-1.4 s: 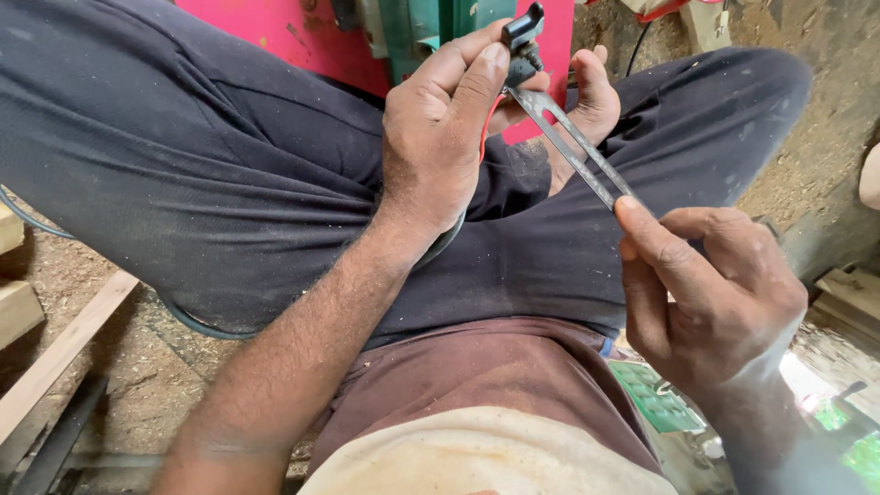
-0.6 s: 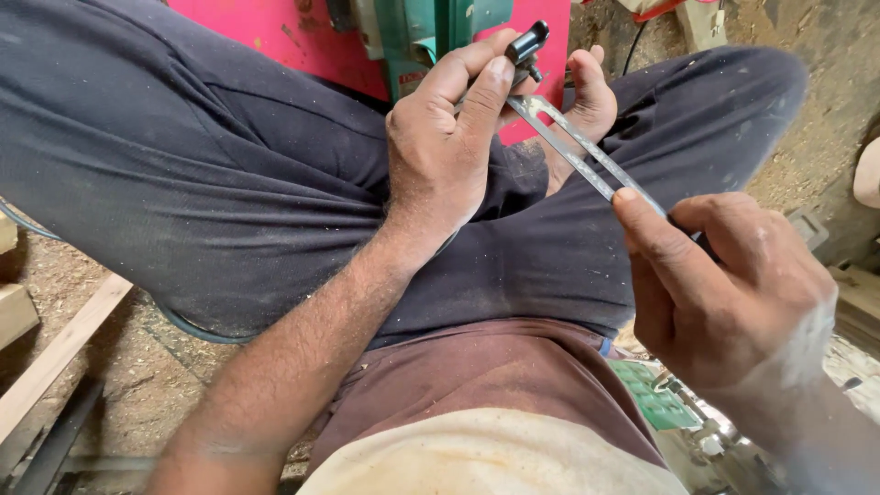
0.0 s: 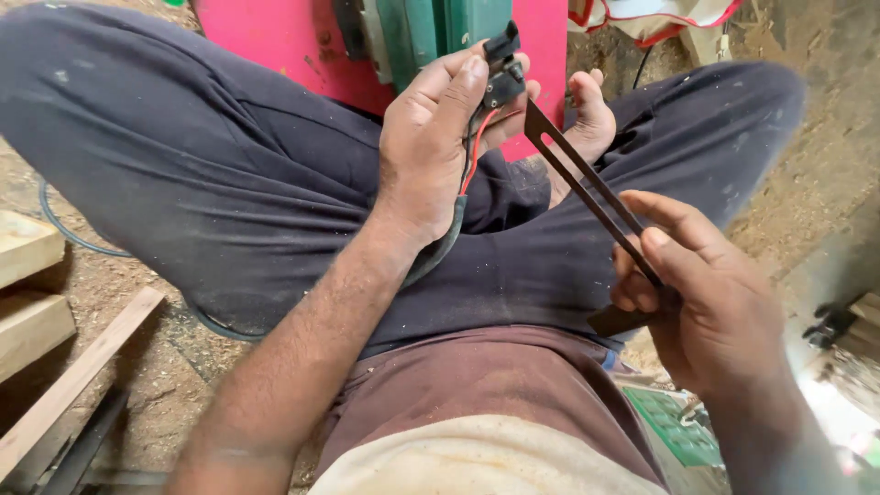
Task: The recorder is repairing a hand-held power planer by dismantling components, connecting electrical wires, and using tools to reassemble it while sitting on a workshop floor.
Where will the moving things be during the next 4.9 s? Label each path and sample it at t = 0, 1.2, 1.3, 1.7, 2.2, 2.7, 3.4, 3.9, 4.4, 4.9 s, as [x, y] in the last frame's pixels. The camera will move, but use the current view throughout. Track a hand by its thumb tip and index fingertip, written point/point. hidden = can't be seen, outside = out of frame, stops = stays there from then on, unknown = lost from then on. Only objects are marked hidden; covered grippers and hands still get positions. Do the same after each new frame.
black trigger switch: [502, 71] [527, 80] [520, 81] [441, 55] [409, 57] [414, 65] [426, 71] [415, 71] [420, 70] [428, 52]
sliding bevel with slotted metal blade: [619, 227] [504, 172] stops
dark power cord with red and black wire ends: [448, 239] [458, 246] [455, 247] [447, 239] [428, 226] [429, 224] [441, 222] [438, 226] [441, 231] [434, 240]
left hand: [473, 69]/[501, 46] [548, 79]/[560, 20] [536, 81]/[555, 37] [450, 60]/[452, 16] [424, 76]/[404, 13] [416, 81]/[420, 31] [418, 83]/[432, 46] [421, 88]/[420, 46] [426, 89]/[424, 51] [460, 113]/[461, 67]
right hand: [649, 234]/[616, 203] [483, 141]/[483, 139] [487, 137]/[488, 140] [480, 118]/[462, 111] [466, 108]/[468, 89] [468, 99]/[463, 79] [475, 96]/[473, 78] [476, 107]/[477, 97] [471, 108]/[474, 94] [486, 115]/[479, 104]

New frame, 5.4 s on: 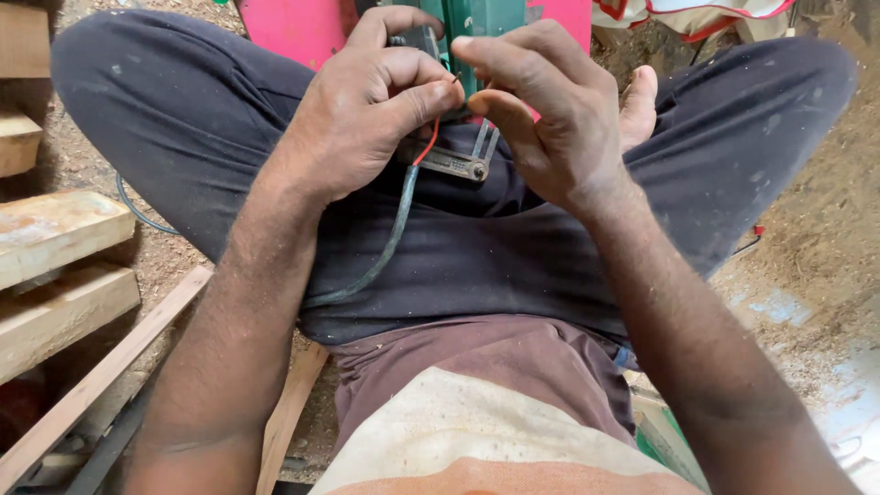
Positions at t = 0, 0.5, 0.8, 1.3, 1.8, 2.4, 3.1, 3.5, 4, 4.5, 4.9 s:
black trigger switch: [408, 41] [429, 58] [427, 53] [422, 47] [414, 41] [416, 62] [417, 65] [410, 54] [403, 50] [408, 51] [407, 61]
dark power cord with red and black wire ends: [399, 224] [392, 241] [403, 225] [402, 229] [399, 226] [411, 219] stops
left hand: [454, 87]/[454, 96] [468, 120]/[460, 105] [467, 112]/[461, 105] [467, 108]/[464, 97] [447, 86]/[448, 80] [410, 53]/[407, 34] [412, 56]/[420, 43] [419, 55]/[408, 39] [419, 52]/[420, 26] [420, 73]/[412, 21] [440, 97]/[416, 21]
right hand: [467, 102]/[473, 57] [478, 111]/[490, 131] [497, 119]/[504, 69] [521, 65]/[493, 101] [461, 105]/[447, 117] [459, 102]/[460, 117] [453, 103]/[453, 117] [455, 101]/[456, 112] [447, 104]/[460, 104] [455, 93]/[475, 78] [458, 100]/[478, 92]

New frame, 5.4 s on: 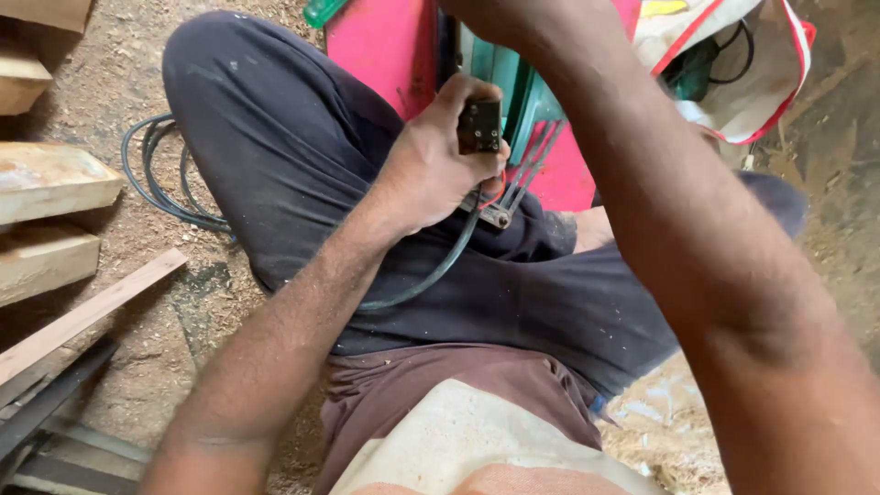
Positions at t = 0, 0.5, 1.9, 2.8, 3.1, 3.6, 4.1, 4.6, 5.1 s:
black trigger switch: [480, 125] [496, 115] [519, 113] [527, 104] [529, 105] [524, 108] [519, 112] [514, 115] [522, 124]
screwdriver with green handle and yellow shaft: [327, 5] hidden [657, 171] [684, 187] [681, 188] [678, 203] [672, 204] [613, 342] [606, 261]
dark power cord with red and black wire ends: [454, 256] [455, 261] [457, 260] [313, 307] [312, 307] [313, 306] [312, 303] [458, 260] [326, 305]
left hand: [502, 154]/[498, 98] [505, 145]/[503, 92] [507, 140]/[510, 87] [518, 134]/[508, 87] [516, 134]/[506, 87] [517, 122]/[507, 89] [518, 123]/[511, 92] [508, 133]/[512, 82] [515, 145]/[518, 93]
right hand: outside [613, 32]/[657, 16] [553, 185]/[584, 172] [559, 173]/[582, 165] [557, 184]/[589, 167] [556, 182]/[582, 172] [550, 176]/[590, 167] [589, 367]/[576, 348] [618, 309]/[636, 283]

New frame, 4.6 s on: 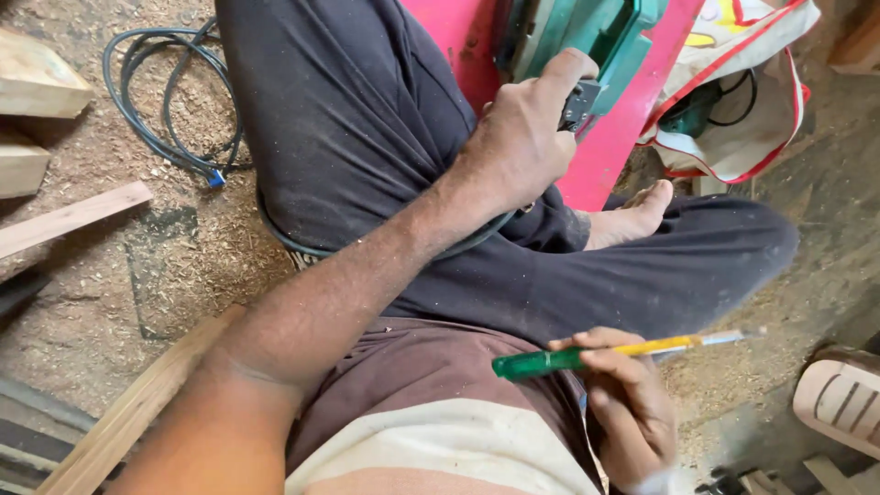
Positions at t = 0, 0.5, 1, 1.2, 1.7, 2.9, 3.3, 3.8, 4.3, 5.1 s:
black trigger switch: [579, 103] [586, 114] [585, 123] [586, 123] [586, 129] [586, 135] [589, 144] [584, 143] [585, 141] [562, 95]
screwdriver with green handle and yellow shaft: [605, 353] [639, 274] [644, 260] [645, 263] [644, 262] [672, 272] [632, 275] [651, 272] [642, 276] [644, 122]
dark power cord with red and black wire ends: [478, 238] [335, 248] [340, 246] [339, 244] [335, 239] [353, 248] [356, 249] [362, 250] [372, 251] [500, 230]
left hand: [566, 121]/[589, 69] [570, 134]/[594, 80] [571, 141]/[597, 88] [570, 141]/[597, 90] [567, 143]/[602, 94] [563, 147]/[601, 109] [561, 147]/[601, 112] [558, 150]/[595, 121] [564, 154]/[600, 123] [577, 135]/[577, 70]
right hand: [592, 370]/[588, 348] [633, 318]/[661, 296] [629, 300]/[651, 282] [628, 299]/[648, 284] [622, 299]/[647, 282] [627, 286]/[652, 280] [634, 276]/[604, 277] [619, 280]/[634, 273] [649, 268]/[605, 274] [624, 141]/[657, 122]

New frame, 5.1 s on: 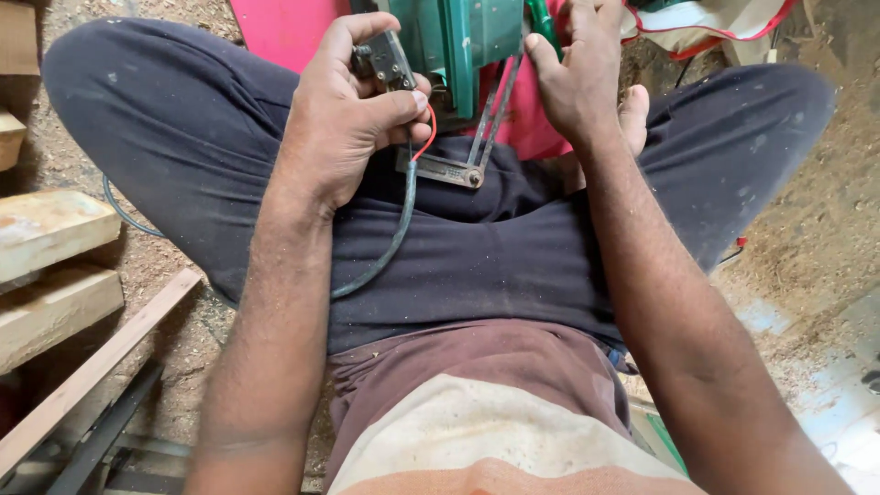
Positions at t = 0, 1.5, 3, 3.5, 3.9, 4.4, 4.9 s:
black trigger switch: [386, 60] [434, 70] [454, 80] [449, 78] [456, 75] [447, 76] [448, 77]
sliding bevel with slotted metal blade: [483, 140] [585, 201] [514, 206] [510, 192] [567, 198] [547, 213] [530, 217]
screwdriver with green handle and yellow shaft: [539, 14] [531, 30] stops
dark power cord with red and black wire ends: [403, 226] [394, 249] [226, 317] [225, 315] [396, 254] [232, 313] [231, 312]
left hand: [421, 95]/[394, 22] [437, 91]/[420, 23] [436, 93]/[424, 12] [431, 94]/[427, 21] [431, 94]/[431, 29] [438, 94]/[435, 45] [437, 97]/[435, 46]
right hand: [535, 44]/[561, 2] [668, 226]/[641, 208] [601, 218]/[557, 202] [598, 195]/[581, 173] [624, 190]/[609, 176] [616, 228]/[581, 209] [603, 222]/[566, 207]

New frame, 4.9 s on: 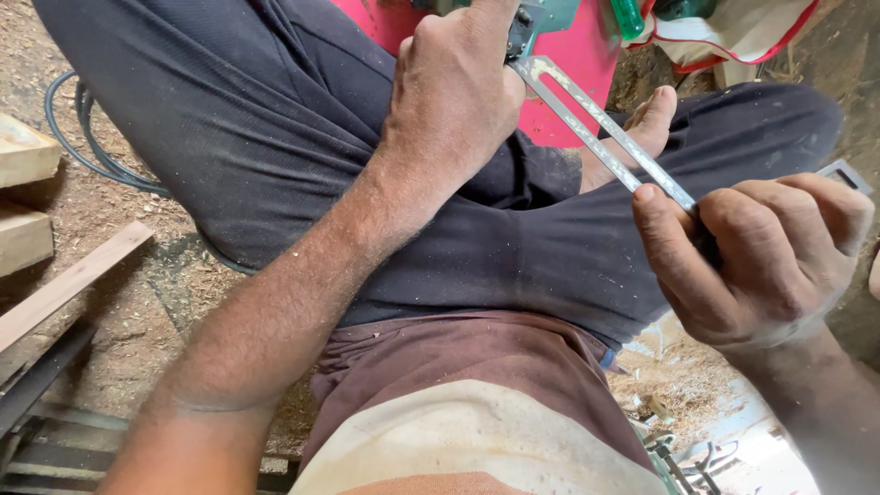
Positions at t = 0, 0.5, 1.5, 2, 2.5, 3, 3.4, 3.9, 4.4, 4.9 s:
black trigger switch: [520, 33] [518, 34] [535, 31] [494, 29] [472, 10] [442, 12] [448, 11] [541, 98] [556, 80] [569, 3]
sliding bevel with slotted metal blade: [653, 182] [644, 179] [657, 169] [689, 177] [652, 101] [732, 286] [732, 286] [732, 286] [732, 286] hidden
green electric hand planer: [536, 11] [536, 11] [536, 11] [536, 11] [536, 11] [536, 11] outside outside outside outside
dark power cord with red and black wire ends: [231, 263] [228, 266] [228, 263] [432, 217] [437, 207] [423, 197] [431, 201] [440, 239] [453, 220] [486, 141]
left hand: [500, 54]/outside [491, 54]/outside [498, 57]/outside [488, 62]/outside [466, 13]/[477, 9] [441, 6]/[457, 2] [407, 9]/outside outside outside [518, 123]/[483, 72]
right hand: [670, 209]/[639, 188] [652, 206]/[634, 194] [680, 190]/[689, 173] [697, 192]/[682, 170] [595, 75]/[594, 58] [557, 36]/outside outside outside [586, 150]/[597, 24] [589, 7]/outside

